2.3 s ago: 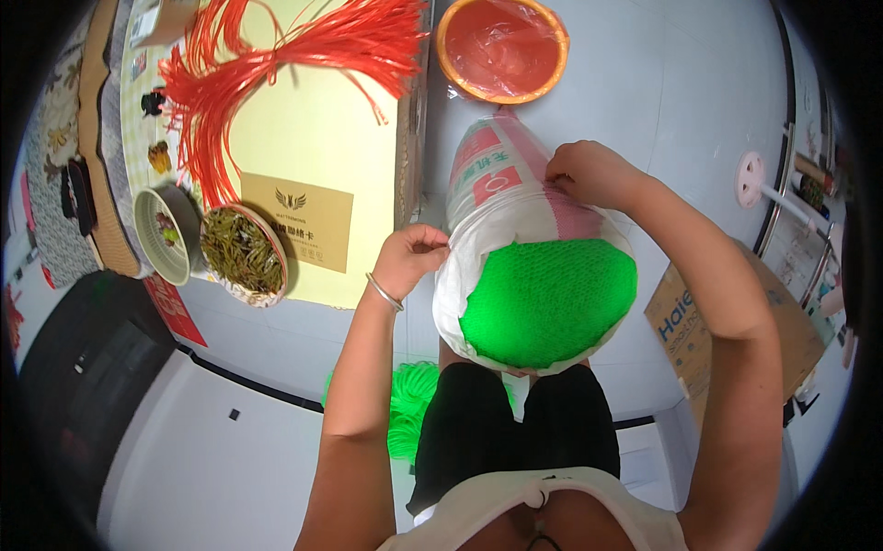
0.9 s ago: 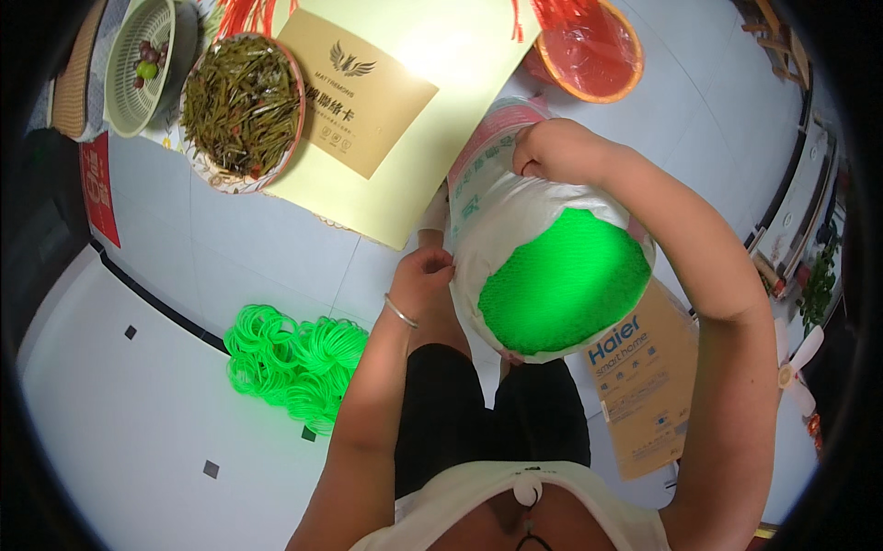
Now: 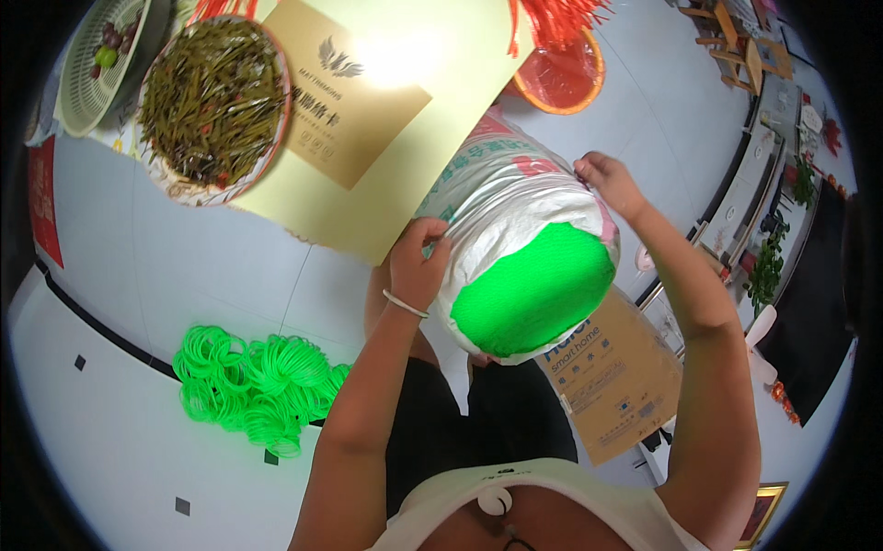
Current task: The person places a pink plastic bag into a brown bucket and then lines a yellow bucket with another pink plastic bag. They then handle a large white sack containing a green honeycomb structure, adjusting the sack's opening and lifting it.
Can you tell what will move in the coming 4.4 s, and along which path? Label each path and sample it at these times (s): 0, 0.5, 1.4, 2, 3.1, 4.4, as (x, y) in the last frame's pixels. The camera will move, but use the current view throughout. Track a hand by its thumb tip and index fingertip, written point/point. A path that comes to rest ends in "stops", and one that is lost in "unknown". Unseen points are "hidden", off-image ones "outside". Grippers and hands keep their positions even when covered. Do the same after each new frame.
white woven sack with green honeycomb bundle: (513, 220) (520, 210) (539, 215) (543, 217) (536, 215) (543, 210)
left hand: (449, 239)/(444, 231) (466, 190)/(455, 191) (512, 180)/(495, 182) (546, 173)/(527, 169) (467, 203)/(466, 199) (513, 193)/(505, 174)
right hand: (573, 164)/(576, 172) (579, 173)/(579, 184) (555, 177)/(571, 194) (555, 172)/(563, 182) (579, 193)/(576, 189) (556, 176)/(558, 173)

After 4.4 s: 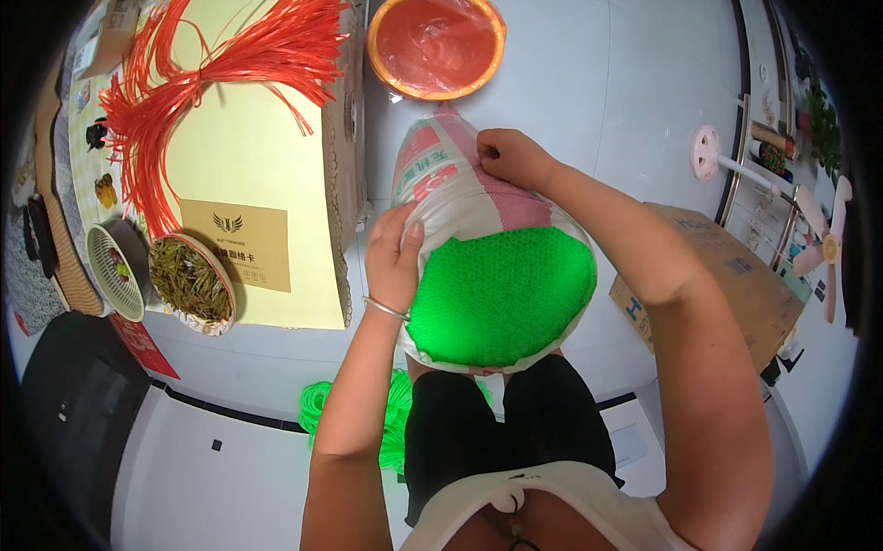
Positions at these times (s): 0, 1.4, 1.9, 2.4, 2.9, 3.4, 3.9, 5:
white woven sack with green honeycomb bundle: (476, 214) (468, 198) (458, 165) (455, 153) (496, 168) (555, 198) (568, 200) (463, 250)
left hand: (415, 226)/(409, 207) (387, 255)/(391, 232) (388, 190)/(379, 199) (387, 187)/(383, 189) (395, 197)/(394, 193) (535, 206)/(545, 189) (552, 204)/(557, 206) (351, 330)/(350, 316)
right hand: (487, 164)/(489, 159) (528, 204)/(521, 189) (487, 156)/(500, 164) (476, 150)/(495, 155) (531, 176)/(534, 179) (574, 244)/(576, 231) (577, 231)/(576, 230) (550, 299)/(537, 287)

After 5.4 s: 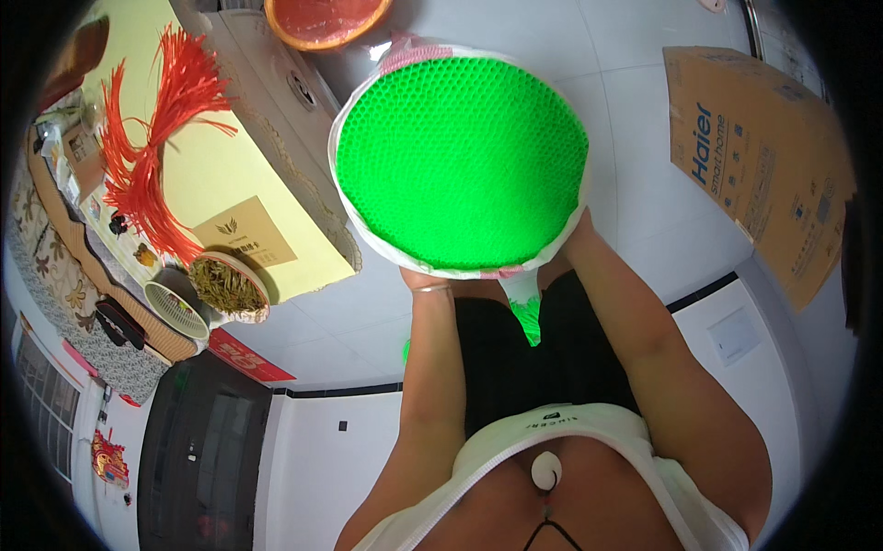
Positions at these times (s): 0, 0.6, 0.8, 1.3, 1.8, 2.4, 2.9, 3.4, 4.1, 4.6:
left hand: (399, 230)/(412, 208) (378, 246)/(391, 235) (421, 252)/(402, 257) (481, 267)/(484, 250) (498, 270)/(499, 252) (488, 255)/(492, 247) (488, 254)/(494, 251) (566, 225)/(572, 219) (377, 241)/(363, 254) (378, 223)/(359, 220)
right hand: (555, 167)/(537, 163) (583, 192)/(565, 187) (555, 237)/(557, 230) (554, 242)/(547, 225) (548, 241)/(543, 224) (551, 232)/(550, 224) (572, 184)/(585, 181) (583, 173)/(584, 172) (523, 253)/(519, 246) (450, 242)/(431, 243)

